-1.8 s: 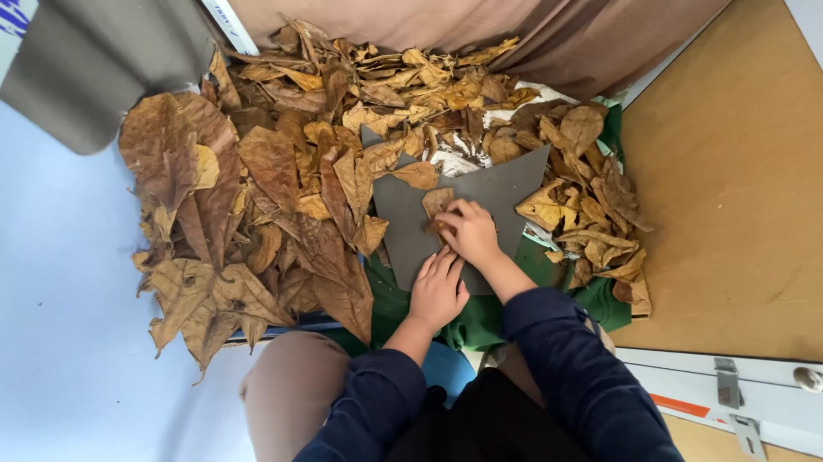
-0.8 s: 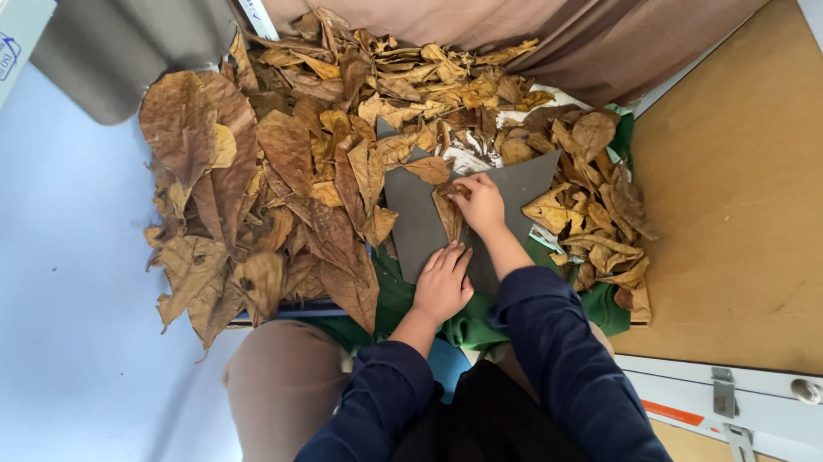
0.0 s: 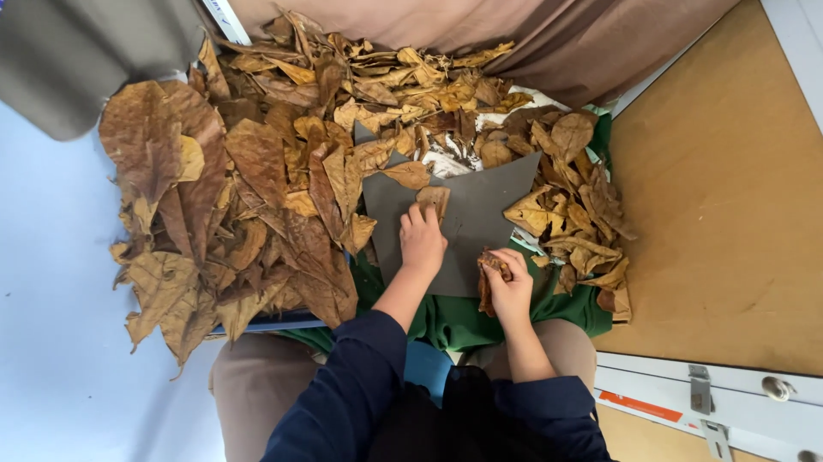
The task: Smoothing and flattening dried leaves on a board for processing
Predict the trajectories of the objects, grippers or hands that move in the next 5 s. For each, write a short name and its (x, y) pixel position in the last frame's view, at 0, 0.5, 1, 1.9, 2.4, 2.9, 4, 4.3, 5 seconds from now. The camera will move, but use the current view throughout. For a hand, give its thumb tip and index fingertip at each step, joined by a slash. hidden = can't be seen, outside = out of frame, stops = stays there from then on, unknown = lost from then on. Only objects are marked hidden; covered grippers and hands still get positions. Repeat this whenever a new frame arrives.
crumpled brown rag: (489, 276) (484, 274) (482, 270) (476, 259) (460, 256) (461, 206) (444, 219) (451, 216) (481, 248)
narrow tan leaf: (433, 203) (419, 185) (277, 123) (292, 126) stops
left hand: (438, 240)/(430, 209) (400, 206)/(407, 188) (333, 162)/(329, 141) (429, 122)/(423, 116) (452, 294)/(452, 260) (452, 298)/(451, 265) (470, 300)/(450, 267) (468, 301)/(450, 268) (494, 285)/(461, 251)
right hand: (485, 267)/(491, 253) (481, 264)/(487, 251) (478, 261)/(483, 248) (473, 256)/(478, 242) (462, 254)/(457, 242) (454, 204)/(455, 192) (445, 222)/(440, 214) (445, 209)/(446, 199) (477, 233)/(482, 222)

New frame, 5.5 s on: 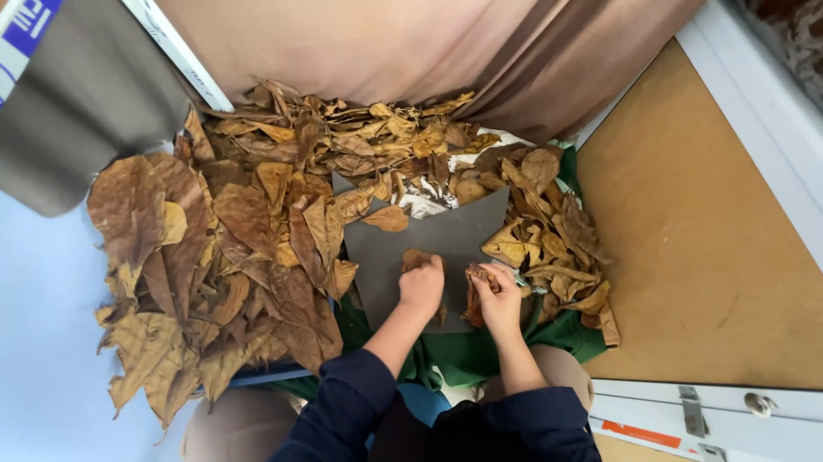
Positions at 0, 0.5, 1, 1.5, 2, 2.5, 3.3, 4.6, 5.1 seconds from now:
crumpled brown rag: (477, 289) (484, 290) (432, 277) (449, 244) (432, 240) (429, 288) (485, 299) (471, 289) (474, 289)
wrinkled golden-brown leaf: (417, 262) (433, 256) (434, 251) (431, 260) (426, 259) (434, 254) (438, 256) (249, 195) (249, 195)
left hand: (437, 272)/(434, 263) (418, 265)/(419, 266) (441, 322)/(436, 297) (455, 341)/(434, 302) (455, 341)/(433, 302) (457, 339)/(435, 302) (432, 263)/(418, 234) (379, 217)/(381, 218) (390, 234)/(391, 223)
right hand: (474, 279)/(481, 266) (487, 272)/(493, 261) (435, 278)/(433, 269) (440, 237)/(440, 228) (431, 246)/(427, 242) (436, 286)/(423, 280) (482, 287)/(484, 276) (469, 279)/(473, 265) (472, 280)/(476, 267)

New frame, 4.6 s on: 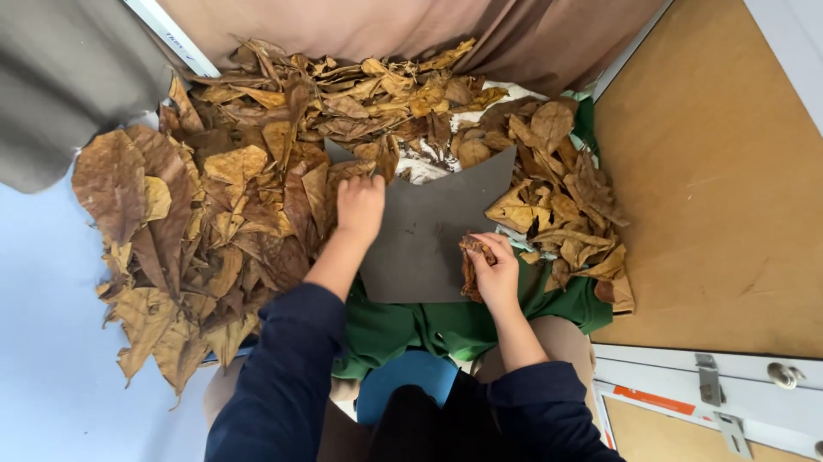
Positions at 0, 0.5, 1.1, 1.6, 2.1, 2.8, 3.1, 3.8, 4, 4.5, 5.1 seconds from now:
crumpled brown rag: (472, 261) (475, 261) (472, 263) (425, 238) (437, 235) (438, 220) (424, 230) (492, 261) (491, 258) (441, 250) (422, 225)
small oval orange-tan leaf: hidden (401, 182) (432, 227) (422, 229) (424, 234) (428, 236) (424, 241) (433, 222) (429, 239) (414, 238) (415, 238)
left hand: (375, 187)/(377, 188) (388, 204)/(388, 193) (435, 263)/(430, 247) (448, 291)/(439, 265) (446, 291)/(440, 265) (445, 292)/(440, 265) (447, 293)/(442, 266) (437, 240)/(436, 236) (426, 234)/(421, 234) (448, 292)/(438, 266) (448, 293)/(437, 265)
right hand: (470, 250)/(473, 235) (473, 251)/(477, 237) (470, 252)/(473, 238) (432, 238)/(427, 231) (444, 230)/(434, 222) (440, 216)/(432, 206) (427, 230)/(419, 223) (491, 245)/(492, 231) (492, 243)/(493, 232) (443, 250)/(436, 241) (425, 225)/(414, 216)

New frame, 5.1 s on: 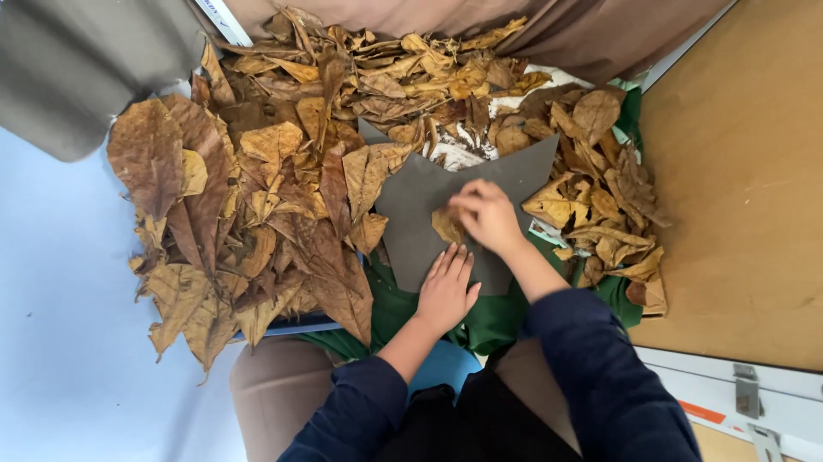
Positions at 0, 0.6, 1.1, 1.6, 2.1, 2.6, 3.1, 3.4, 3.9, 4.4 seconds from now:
crumpled brown rag: (457, 212) (449, 194) (474, 214) (478, 272) (472, 270) (476, 271) (478, 270) (476, 270) (495, 273) (467, 247)
small oval orange-tan leaf: (447, 225) (448, 224) (447, 221) (447, 225) (341, 203) (184, 171) stops
teardrop yellow-tan leaf: (512, 140) (512, 140) (512, 140) (512, 140) (512, 140) (512, 140) (518, 134) (506, 95) (463, 227) (455, 216)
left hand: (479, 284)/(471, 254) (476, 284)/(470, 254) (473, 250)/(461, 244) (450, 225)/(438, 220) (241, 154)/(189, 119) (492, 124)/(490, 131) (502, 126)/(505, 105) (492, 85)/(482, 60) (453, 211)/(440, 187) (474, 287)/(469, 261)
right hand: (459, 212)/(449, 203) (447, 195)/(444, 184) (473, 202)/(474, 190) (483, 274)/(479, 261) (473, 279)/(471, 263) (477, 282)/(474, 261) (478, 282)/(475, 260) (476, 283)/(476, 262) (500, 277)/(498, 256) (478, 250)/(470, 239)

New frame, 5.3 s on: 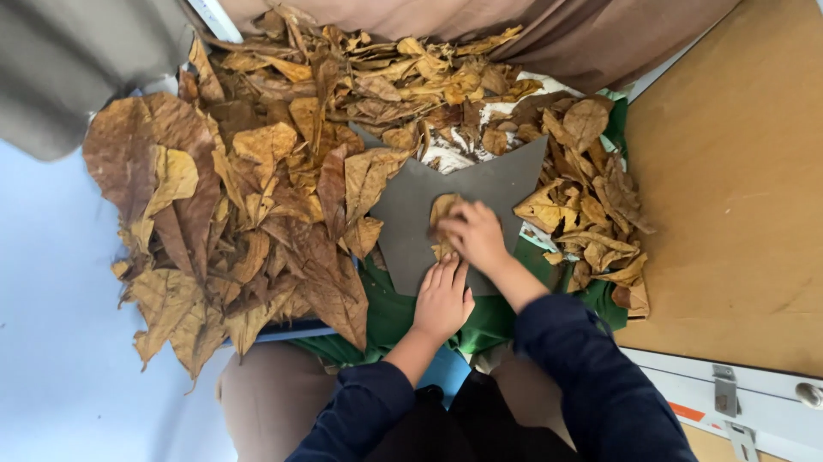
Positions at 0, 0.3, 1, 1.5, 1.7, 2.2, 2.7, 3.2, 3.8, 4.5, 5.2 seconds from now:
crumpled brown rag: (444, 228) (455, 187) (460, 192) (448, 214) (457, 196) (453, 203) (504, 261) (495, 250) (437, 201) (438, 204) (436, 222)
left hand: (469, 291)/(465, 263) (470, 290)/(469, 260) (469, 290)/(470, 262) (470, 291)/(471, 264) (470, 291)/(471, 263) (471, 290)/(472, 265) (450, 246)/(448, 242) (430, 246)/(423, 232) (468, 291)/(456, 257) stops
right hand: (449, 231)/(441, 224) (454, 189)/(451, 178) (459, 193)/(459, 182) (454, 219)/(447, 209) (457, 201)/(454, 189) (454, 209)/(451, 202) (505, 241)/(509, 228) (492, 230)/(495, 219) (438, 207)/(435, 201) (437, 211)/(433, 204) (440, 224)/(434, 215)

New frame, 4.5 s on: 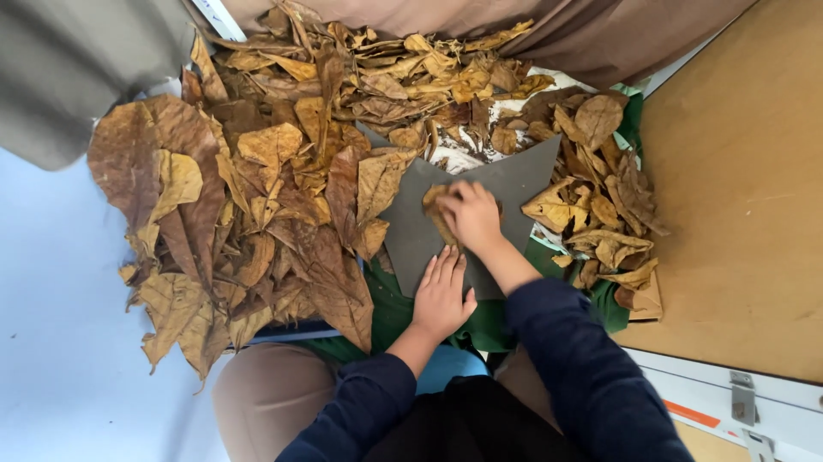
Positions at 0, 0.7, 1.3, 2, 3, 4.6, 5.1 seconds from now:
crumpled brown rag: (445, 203) (443, 221) (445, 238) (517, 303) (482, 292) hidden hidden
teardrop yellow-tan leaf: (437, 209) (440, 202) (444, 200) (452, 204) (151, 157) hidden hidden
left hand: (472, 290)/(463, 257) (469, 290)/(466, 261) (470, 290)/(466, 261) (468, 254)/(455, 247) (202, 214)/(167, 197) (621, 111)/(620, 110) (615, 143)/(618, 126)
right hand: (444, 210)/(439, 203) (447, 223)/(441, 214) (444, 232)/(436, 225) (514, 287)/(513, 271) (489, 297)/(484, 284) (459, 338)/(469, 327) unknown

